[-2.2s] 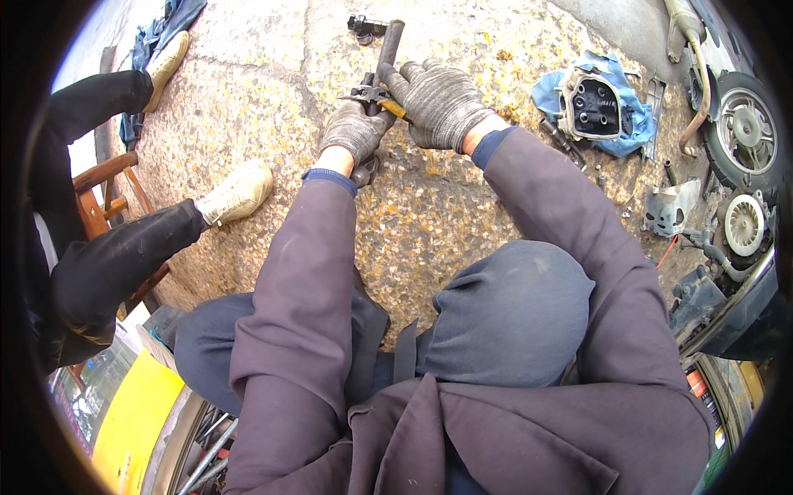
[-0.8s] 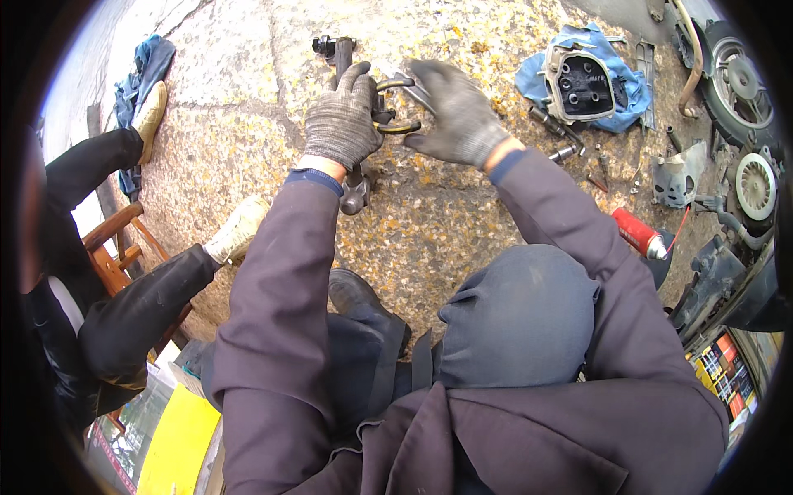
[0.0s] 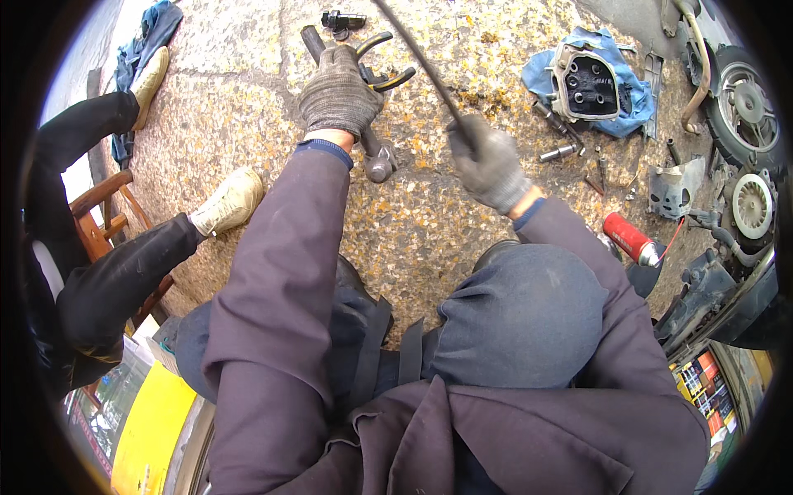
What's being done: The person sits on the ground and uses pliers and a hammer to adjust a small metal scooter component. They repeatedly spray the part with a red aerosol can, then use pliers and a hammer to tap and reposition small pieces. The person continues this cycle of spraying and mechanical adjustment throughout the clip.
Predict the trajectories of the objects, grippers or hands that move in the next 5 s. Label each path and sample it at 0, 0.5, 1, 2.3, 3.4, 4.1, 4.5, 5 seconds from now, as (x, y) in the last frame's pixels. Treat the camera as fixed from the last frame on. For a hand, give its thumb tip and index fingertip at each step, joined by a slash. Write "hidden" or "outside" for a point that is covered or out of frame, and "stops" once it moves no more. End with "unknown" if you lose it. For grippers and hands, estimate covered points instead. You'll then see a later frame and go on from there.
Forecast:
yellow-handled pliers: (374, 69) (372, 69) (362, 68) (359, 97) (406, 100) (423, 182) (432, 217) (432, 217)
long flat metal pry bar: (424, 64) (381, 44) (426, 33) (460, 195) stops
black rocker arm assembly: (368, 79) hidden hidden (327, 114) (297, 118) (369, 128) (447, 150) (477, 137)
left hand: (371, 91)/(347, 57) (370, 92)/(342, 54) (359, 92)/(334, 67) (302, 113)/(299, 104) (269, 119)/(264, 113) (313, 111)/(343, 81) (447, 162)/(436, 93) (479, 148)/(446, 112)
right hand: (446, 137)/(456, 132) (424, 105)/(428, 112) (450, 107)/(438, 110) (388, 136)/(387, 80) (414, 120)/(424, 106) (437, 192)/(442, 177) (449, 117)/(443, 104) (507, 96)/(499, 93)

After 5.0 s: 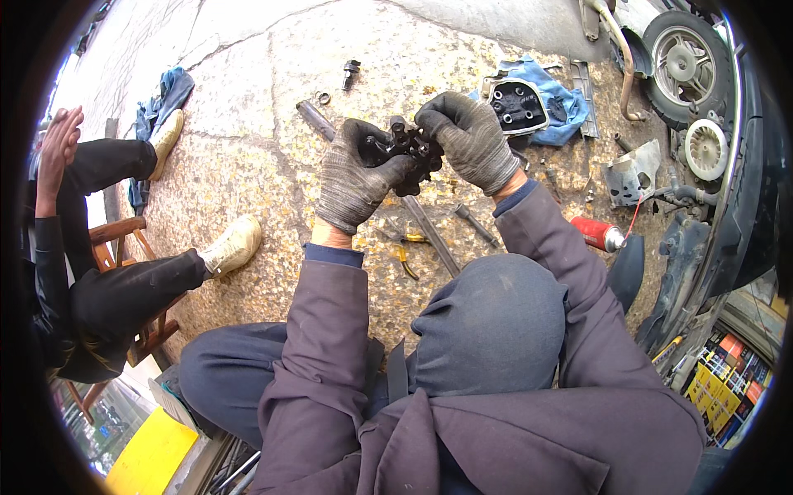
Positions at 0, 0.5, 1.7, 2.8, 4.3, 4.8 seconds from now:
black rocker arm assembly: (406, 155) (412, 155) (307, 68) (316, 73) (323, 79) (322, 78)
red aerosol can: (597, 233) (597, 233) (469, 145) (398, 156) (397, 148) (390, 156)
left hand: (409, 162)/(383, 142) (411, 159)/(390, 142) (319, 83)/(289, 64) (310, 74)/(292, 54) (320, 78)/(299, 55) (307, 89)/(306, 51)
right hand: (418, 118)/(417, 120) (528, 211)/(529, 212) (409, 122)/outside (327, 169)/outside (357, 167)/(286, 50) (339, 179)/(300, 22)

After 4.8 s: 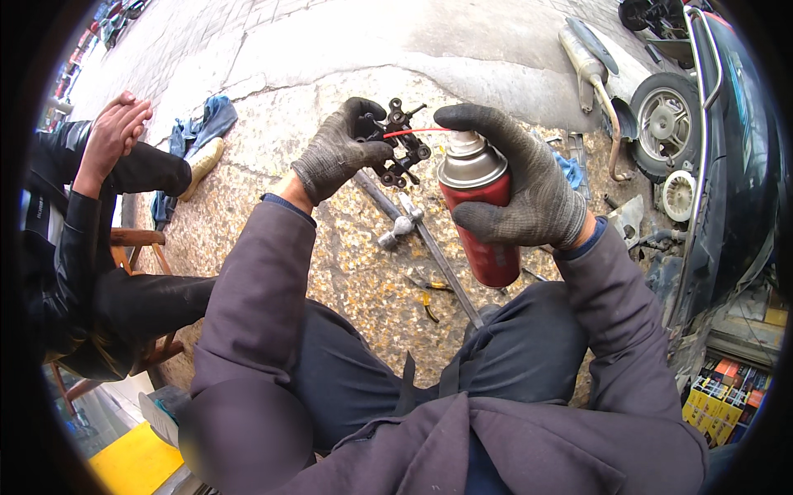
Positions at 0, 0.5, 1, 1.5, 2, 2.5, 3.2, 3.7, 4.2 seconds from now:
black rocker arm assembly: (399, 145) (404, 146) (402, 145) (395, 146) (395, 146) (402, 148) (399, 145) (355, 143) (336, 190)
red aerosol can: (481, 210) (489, 212) (499, 210) (523, 197) (524, 198) (520, 198) (523, 199) (562, 209) (587, 267)
left hand: (389, 152)/(386, 120) (381, 156)/(391, 116) (383, 154)/(389, 117) (379, 143)/(383, 117) (382, 137)/(384, 117) (385, 131)/(389, 118) (374, 122)/(386, 117) (348, 134)/(358, 115) (340, 193)/(331, 169)
right hand: (456, 220)/(440, 118) (463, 214)/(449, 111) (475, 209)/(465, 104) (504, 183)/(496, 89) (504, 185)/(499, 91) (501, 183)/(496, 91) (503, 185)/(496, 95) (561, 205)/(598, 159) (588, 264)/(609, 261)

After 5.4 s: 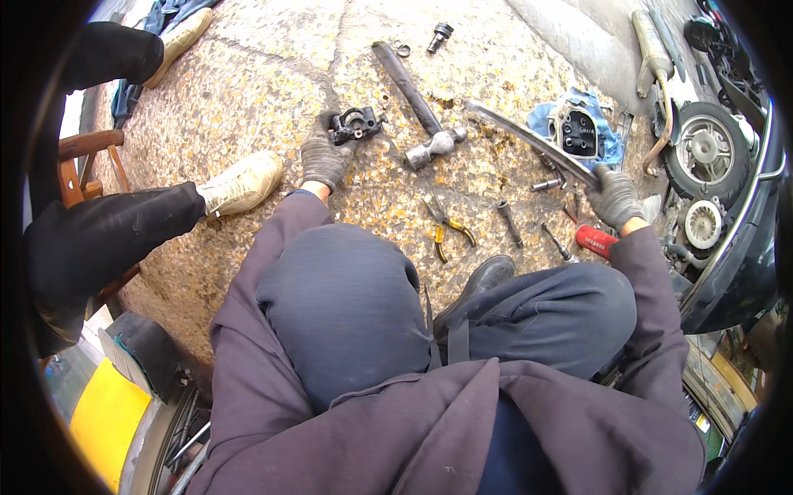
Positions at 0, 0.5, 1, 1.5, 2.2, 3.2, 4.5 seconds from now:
long flat metal pry bar: (535, 141) (355, 104) (360, 115) (345, 109) (342, 112) (361, 113) (495, 84)
black rocker arm assembly: (356, 124) (363, 98) (366, 97) (370, 91) (370, 91) (370, 92) (370, 101)
left hand: (354, 139)/(337, 113) (360, 114)/(343, 92) (359, 106)/(348, 94) (364, 110)/(345, 92) (366, 104)/(353, 89) (367, 99)/(351, 86) (364, 118)/(357, 93)
right hand: (588, 186)/(590, 173) (403, 165)/(419, 172) (394, 174)/(414, 183) (386, 169)/(403, 172) (388, 168)/(407, 173) (398, 161)/(423, 165) (541, 146)/(560, 139)

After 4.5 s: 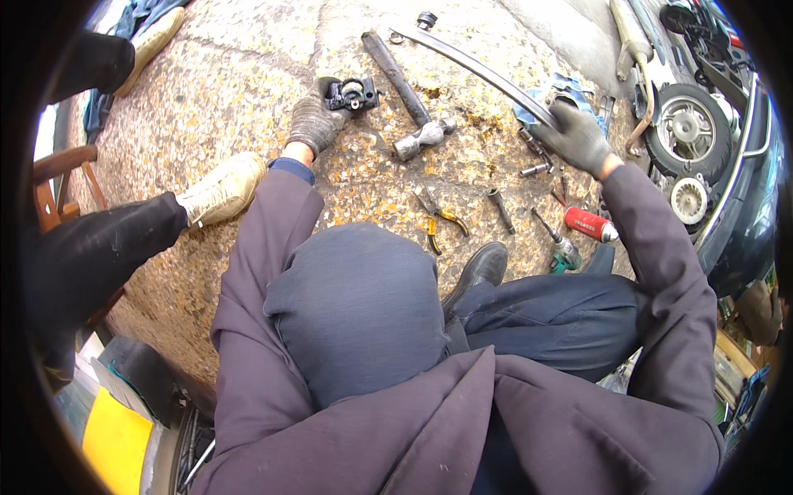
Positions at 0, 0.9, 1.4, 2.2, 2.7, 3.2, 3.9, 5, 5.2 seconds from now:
ball-peen hammer: (404, 93) (404, 93) (404, 93) (404, 93) (404, 93) (404, 93) (404, 93) (420, 100) (450, 115)
yellow-handled pliers: (436, 219) (436, 219) (436, 219) (436, 219) (436, 219) hidden hidden (431, 172) (458, 183)
long flat metal pry bar: (483, 72) (510, 216) (537, 193) (537, 193) (537, 193) (537, 193) (529, 154) (378, 99) (376, 99)
black rocker arm assembly: (352, 94) (372, 104) (396, 102) stops
long dark socket extension: (502, 210) (502, 210) (502, 210) (502, 210) (493, 207) (474, 198) (540, 231) stops
left hand: (346, 112)/(338, 86) (337, 95)/(331, 74) (336, 13)/(328, 2) (335, 103)/(338, 108) (388, 149)/(384, 152) (475, 190)/(461, 189) (539, 164)/(526, 150) (376, 116)/(351, 118) (376, 114)/(357, 122)
right hand: (531, 132)/(549, 124) (523, 278)/(532, 275) (578, 114)/(573, 98) (480, 125)/(484, 117) (485, 217)/(494, 206) (464, 196)/(464, 189) (525, 131)/(524, 104) (444, 175)/(429, 157) (470, 189)/(458, 168)

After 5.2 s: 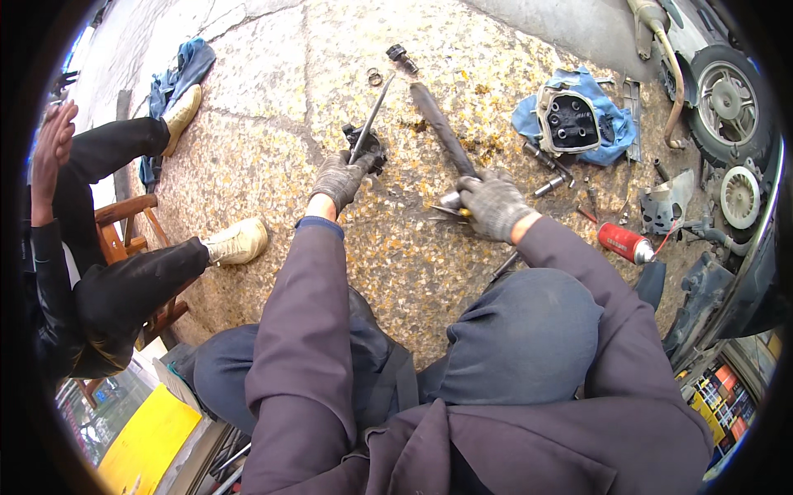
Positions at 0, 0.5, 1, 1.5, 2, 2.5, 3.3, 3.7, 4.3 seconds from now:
ball-peen hammer: (450, 142) (515, 166) (516, 159) (516, 159) (516, 159) (516, 159) (430, 144) (398, 161) (393, 153)
yellow-handled pliers: (461, 213) (492, 229) (496, 171) (431, 151) (425, 153) (510, 164) (442, 147) (468, 150) (404, 155)
long flat metal pry bar: (359, 146) (363, 141) (393, 151) (389, 154) (387, 163) (433, 203) (412, 233) stops
left hand: (372, 156)/(361, 165) (375, 148)/(367, 155) (406, 157)/(397, 162) (393, 163)/(385, 157) (398, 169)/(381, 158) (436, 214)/(418, 208) (384, 191)/(397, 178) (387, 194)/(375, 183) (363, 172)/(368, 172)
right hand: (477, 218)/(464, 197) (508, 242)/(506, 212) (508, 204)/(488, 167) (430, 177)/(438, 165) (424, 178)/(436, 167) (501, 183)/(519, 172) (418, 163)/(428, 155) (450, 168)/(457, 160) (414, 198)/(422, 157)

